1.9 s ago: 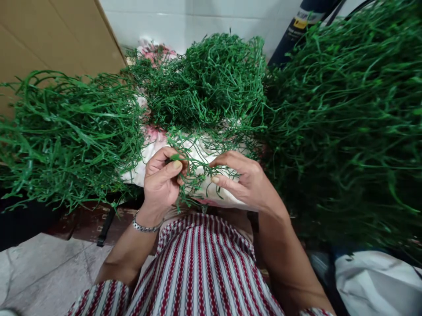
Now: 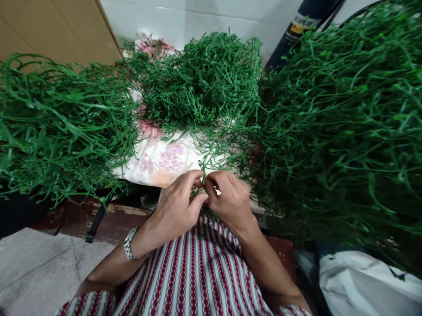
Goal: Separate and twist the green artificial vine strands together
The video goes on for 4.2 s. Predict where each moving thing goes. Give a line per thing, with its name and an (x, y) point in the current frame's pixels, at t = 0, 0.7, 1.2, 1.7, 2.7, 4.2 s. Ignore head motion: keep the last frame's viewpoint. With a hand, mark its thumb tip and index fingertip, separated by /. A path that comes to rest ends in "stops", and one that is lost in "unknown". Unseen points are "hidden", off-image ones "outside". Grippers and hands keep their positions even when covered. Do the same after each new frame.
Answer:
small bunch of green vine strands: (204, 178) (196, 181) (195, 201) (195, 194) (192, 196) (190, 196)
left hand: (202, 193)/(207, 179) (195, 189)/(195, 181) (193, 193)/(194, 187) (198, 223)/(208, 220) (192, 193)/(190, 197) (183, 205)/(189, 201)
right hand: (210, 179)/(208, 185) (220, 189)/(212, 167) (205, 193)/(201, 185) (211, 192)/(205, 192) (198, 195)/(200, 193) (199, 181)/(202, 186)

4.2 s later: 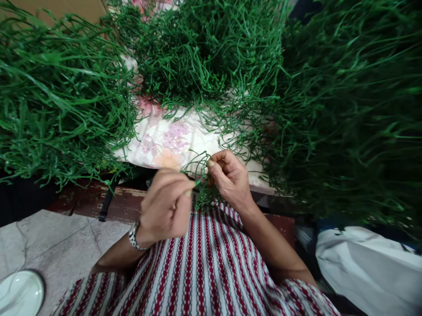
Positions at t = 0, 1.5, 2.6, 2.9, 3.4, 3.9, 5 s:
small bunch of green vine strands: (201, 177) (201, 177) (199, 182) (201, 183) (205, 184) (210, 201) (233, 237)
left hand: (194, 187)/(201, 182) (197, 177)/(202, 179) (197, 175)/(199, 179) (197, 176)/(200, 180) (198, 180)/(195, 191) (210, 195)/(204, 205) (203, 223)/(199, 238)
right hand: (210, 161)/(213, 167) (202, 180)/(203, 177) (203, 180)/(203, 175) (206, 180)/(204, 179) (215, 182)/(210, 186) (219, 209)/(223, 219) (252, 265)/(256, 259)

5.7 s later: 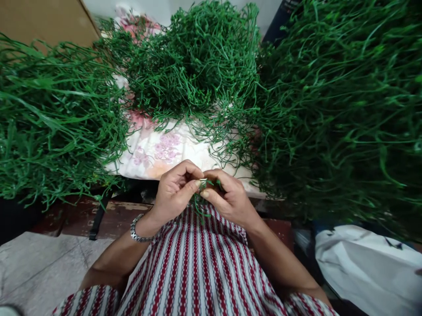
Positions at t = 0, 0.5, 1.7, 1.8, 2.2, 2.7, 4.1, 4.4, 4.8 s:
small bunch of green vine strands: (204, 190) (204, 207) (202, 199) (199, 213) (186, 201) (202, 191) (190, 196) (190, 198) (185, 203)
left hand: (201, 182)/(201, 180) (198, 196)/(195, 206) (206, 192)/(203, 198) (203, 195)/(200, 200) (194, 176)/(192, 179) (202, 178)/(203, 179) (188, 178)/(187, 184) (188, 180)/(184, 185) (185, 173)/(180, 182)
right hand: (205, 188)/(204, 181) (205, 201)/(209, 206) (201, 197)/(208, 206) (205, 207)/(211, 216) (212, 185)/(209, 191) (195, 192)/(200, 193) (193, 192)/(195, 195) (193, 190)/(196, 195) (197, 195)/(201, 201)

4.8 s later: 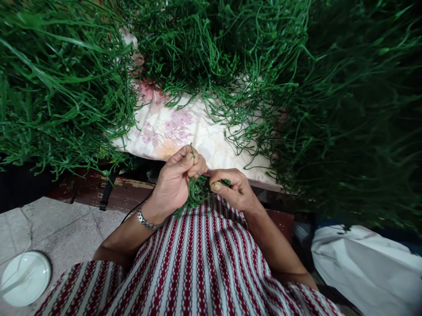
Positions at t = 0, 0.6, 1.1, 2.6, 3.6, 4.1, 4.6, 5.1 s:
small bunch of green vine strands: (199, 188) (204, 184) (201, 185) (215, 171) (214, 172) (214, 176) (215, 177) (216, 182)
left hand: (202, 155)/(195, 165) (212, 160)/(206, 166) (202, 154)/(195, 162) (201, 167)/(204, 171) (206, 169)/(207, 170) (205, 172)/(209, 178) (210, 175)/(209, 181) (209, 179)/(209, 190)
right hand: (212, 180)/(214, 187) (204, 177)/(204, 179) (213, 174)/(209, 177) (211, 169)/(213, 173) (211, 172)/(208, 166) (222, 173)/(216, 174) (218, 177)/(213, 177) (215, 184)/(207, 176)

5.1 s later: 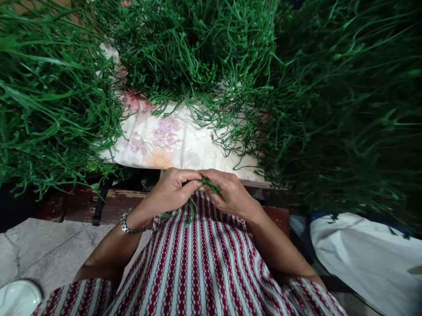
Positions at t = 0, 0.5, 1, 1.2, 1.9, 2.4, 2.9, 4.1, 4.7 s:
small bunch of green vine strands: (205, 185) (205, 210) (202, 212) (202, 213) (192, 177) (200, 175) (196, 179) (207, 175) (206, 178)
left hand: (198, 182)/(200, 193) (206, 215)/(187, 221) (203, 214)/(203, 218) (204, 213)/(204, 218) (195, 165)/(197, 169) (201, 161)/(204, 162) (197, 174)/(193, 179) (201, 170)/(204, 172) (201, 175)/(198, 180)
right hand: (205, 187)/(197, 180) (207, 219)/(215, 214) (207, 216)/(207, 215) (208, 217)/(208, 218) (214, 171)/(210, 179) (197, 175)/(199, 175) (196, 183)/(200, 188) (203, 172)/(201, 180) (203, 185)/(204, 192)

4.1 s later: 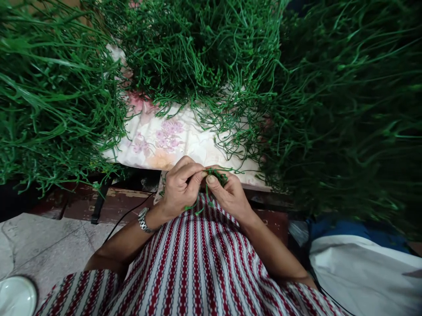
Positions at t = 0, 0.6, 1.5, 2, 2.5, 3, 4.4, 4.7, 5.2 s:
small bunch of green vine strands: (210, 179) (209, 182) (206, 181) (202, 183) (202, 188) (204, 183) (199, 194) (200, 178) (190, 171)
left hand: (204, 173)/(207, 176) (205, 179)/(201, 184) (207, 170)/(202, 175) (200, 169)/(195, 173) (200, 172)/(193, 179) (203, 176)/(201, 182) (201, 166)/(193, 173) (195, 159)/(191, 165) (191, 153)/(187, 157)
right hand: (206, 176)/(204, 183) (206, 189)/(206, 195) (198, 185)/(204, 185) (201, 183)/(202, 185) (200, 196)/(204, 199) (205, 178)/(203, 185) (199, 204)/(205, 210) (215, 180)/(211, 182) (239, 176)/(233, 182)

